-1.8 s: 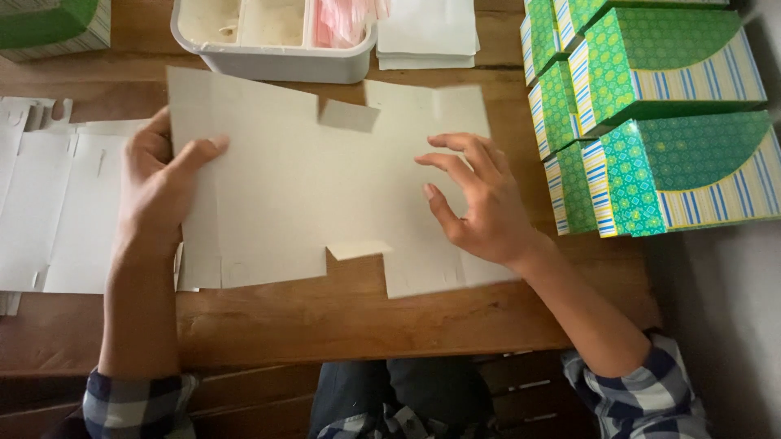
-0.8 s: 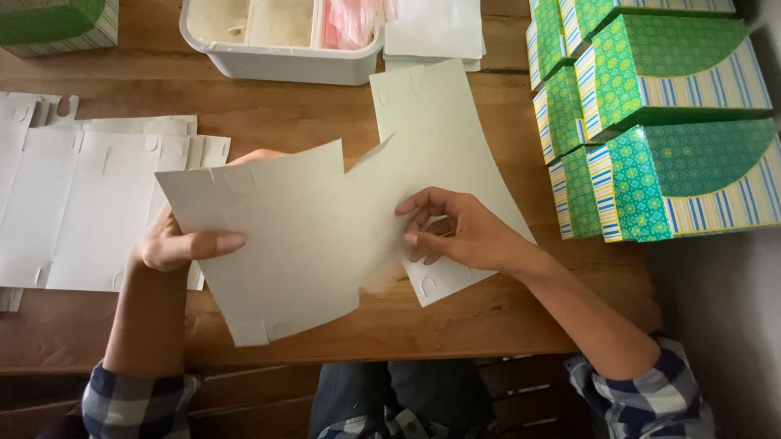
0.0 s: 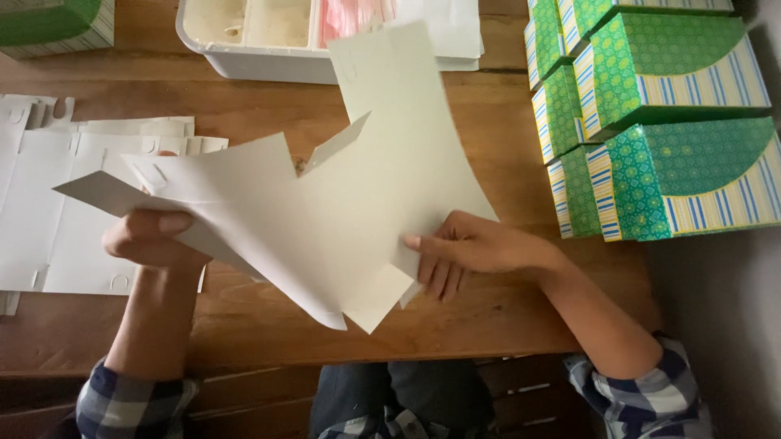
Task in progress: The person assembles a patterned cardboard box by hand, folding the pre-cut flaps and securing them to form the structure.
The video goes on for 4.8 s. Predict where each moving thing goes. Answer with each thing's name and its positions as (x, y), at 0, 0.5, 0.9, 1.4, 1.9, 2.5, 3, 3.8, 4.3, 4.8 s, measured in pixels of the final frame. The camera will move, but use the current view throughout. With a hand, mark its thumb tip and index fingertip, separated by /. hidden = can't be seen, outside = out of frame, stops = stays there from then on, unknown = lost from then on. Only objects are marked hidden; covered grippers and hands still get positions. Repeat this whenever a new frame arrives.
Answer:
die-cut cardboard box blank, white inside with green pattern: (348, 226) (337, 172) (331, 122) (371, 206) (367, 257) (375, 273) stops
left hand: (168, 219)/(179, 181) (143, 196)/(148, 167) (91, 189)/(152, 86) (271, 211)/(309, 168) (343, 237)/(355, 185) (399, 239)/(407, 206) (424, 242)/(421, 220) (387, 268)/(362, 263) (405, 255)/(399, 183) (404, 257)/(396, 184)
right hand: (403, 242)/(422, 291) (431, 198)/(440, 199) (469, 153)/(456, 172) (478, 164)/(482, 191) (442, 213)/(448, 236) (469, 164)/(502, 210) (444, 191)/(444, 206) (409, 209)/(404, 198) (416, 193)/(411, 161) (411, 179)/(418, 135)

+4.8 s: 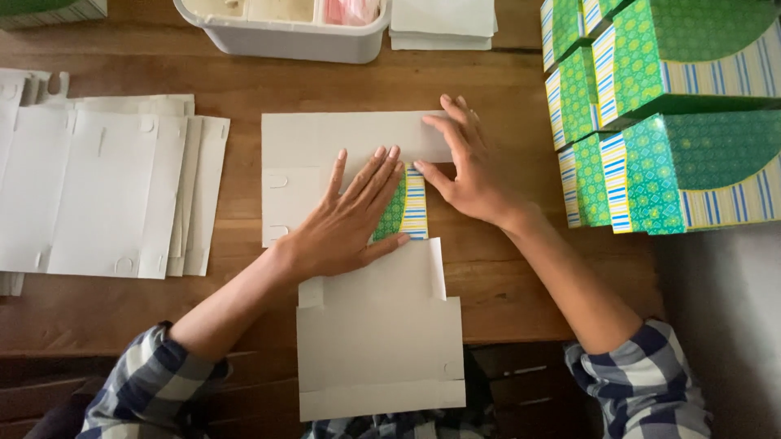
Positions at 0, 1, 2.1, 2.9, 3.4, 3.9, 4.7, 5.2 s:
left hand: (409, 243)/(403, 169) (404, 195)/(407, 172) (406, 194)/(409, 168) (415, 184)/(409, 177) (414, 188)/(408, 175) (415, 189)/(405, 175) (410, 175)/(403, 176) (409, 173)/(404, 175)
right hand: (418, 164)/(426, 118) (418, 208)/(416, 137) (419, 233)/(407, 130) (423, 244)/(406, 143) (420, 238)/(406, 141) (415, 190)/(415, 149) (419, 213)/(417, 148) (420, 257)/(419, 129)

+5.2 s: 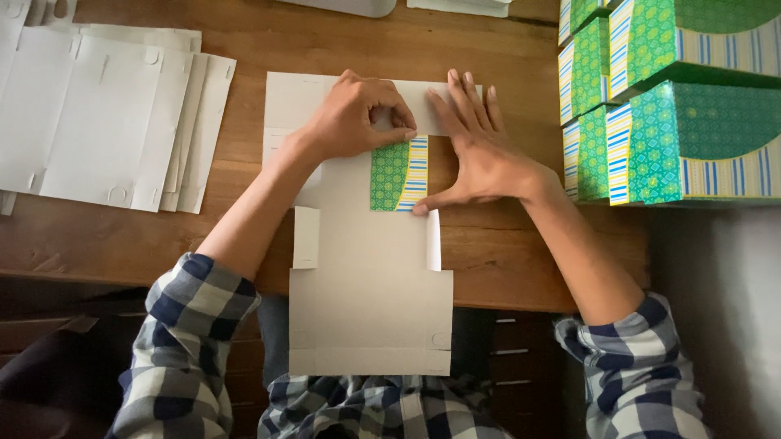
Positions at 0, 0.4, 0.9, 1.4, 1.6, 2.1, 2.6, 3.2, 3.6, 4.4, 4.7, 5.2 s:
right hand: (417, 217)/(428, 88) (419, 189)/(429, 88) (419, 137)/(430, 88) (429, 120)/(434, 90) (426, 126)/(435, 89) (418, 164)/(434, 84) (413, 207)/(437, 83) (413, 176)/(432, 87) (421, 148)/(437, 86) (421, 165)/(441, 81) (416, 179)/(442, 81) (416, 207)/(434, 86)

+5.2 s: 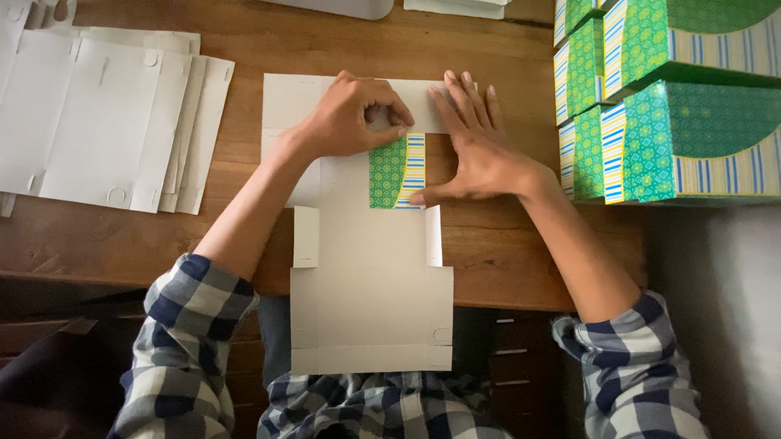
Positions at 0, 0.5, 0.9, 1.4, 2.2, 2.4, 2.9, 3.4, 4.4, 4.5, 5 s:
die-cut cardboard box blank, white inside with green pattern: (371, 222) (372, 224) (372, 225) (375, 226) (376, 219) (386, 215) (387, 206) (392, 206) stops
left hand: (403, 128)/(408, 127) (354, 146)/(326, 73) (364, 126)/(336, 79) (354, 102)/(335, 71) (365, 76)/outside (356, 121)/(346, 96) (322, 121)/(314, 112) (353, 119)/(346, 90) (356, 116)/(327, 110) (359, 89)/(322, 125) (351, 132)/(341, 120)
right hand: (414, 206)/(431, 86) (416, 167)/(432, 88) (416, 168)/(430, 88) (411, 173)/(425, 79) (452, 101)/(455, 88) (461, 91)/(464, 83) (463, 98)/(469, 96) (420, 142)/(435, 143) (416, 149)/(422, 128) stops

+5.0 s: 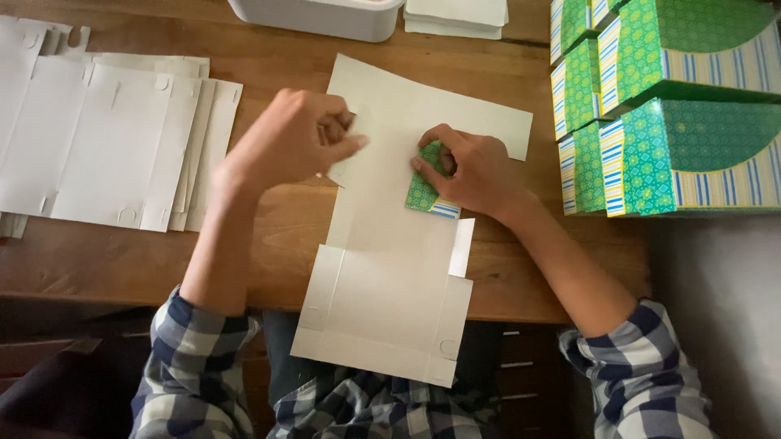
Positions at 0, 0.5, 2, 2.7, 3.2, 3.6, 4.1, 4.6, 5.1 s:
die-cut cardboard box blank, white inside with green pattern: (399, 223) (401, 226) (404, 224) (403, 225) (403, 226) (403, 225) (401, 223) (401, 224) (414, 232)
left hand: (356, 152)/(346, 140) (379, 171)/(391, 161) (377, 174)/(378, 85) (366, 197)/(373, 81) (369, 172)/(371, 83) (374, 167)/(371, 82) (378, 139)/(369, 69) (384, 131)/(366, 66) (368, 189)/(372, 87)
right hand: (420, 164)/(425, 147) (437, 143)/(431, 139) (420, 160)/(418, 141) stops

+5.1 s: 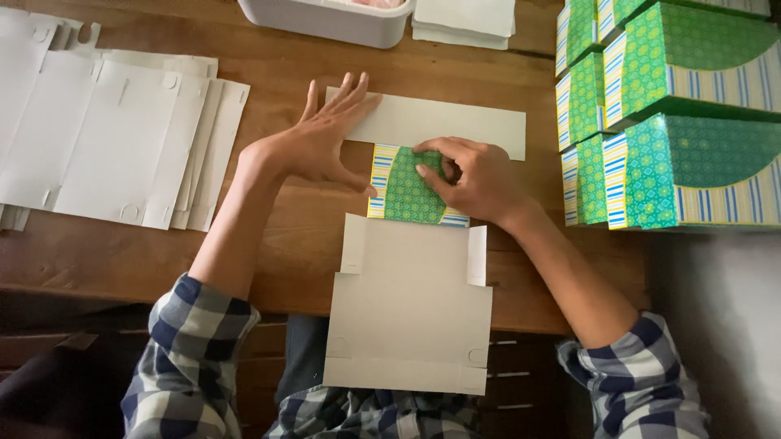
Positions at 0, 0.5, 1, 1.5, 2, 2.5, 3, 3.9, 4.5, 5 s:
left hand: (372, 193)/(379, 92) (374, 213)/(386, 101) (376, 162)/(383, 97) (376, 142)/(382, 93) (377, 178)/(384, 95) (370, 207)/(386, 103) (375, 143)/(378, 87) (377, 155)/(386, 100) (384, 200)/(393, 115) (383, 221)/(394, 116)

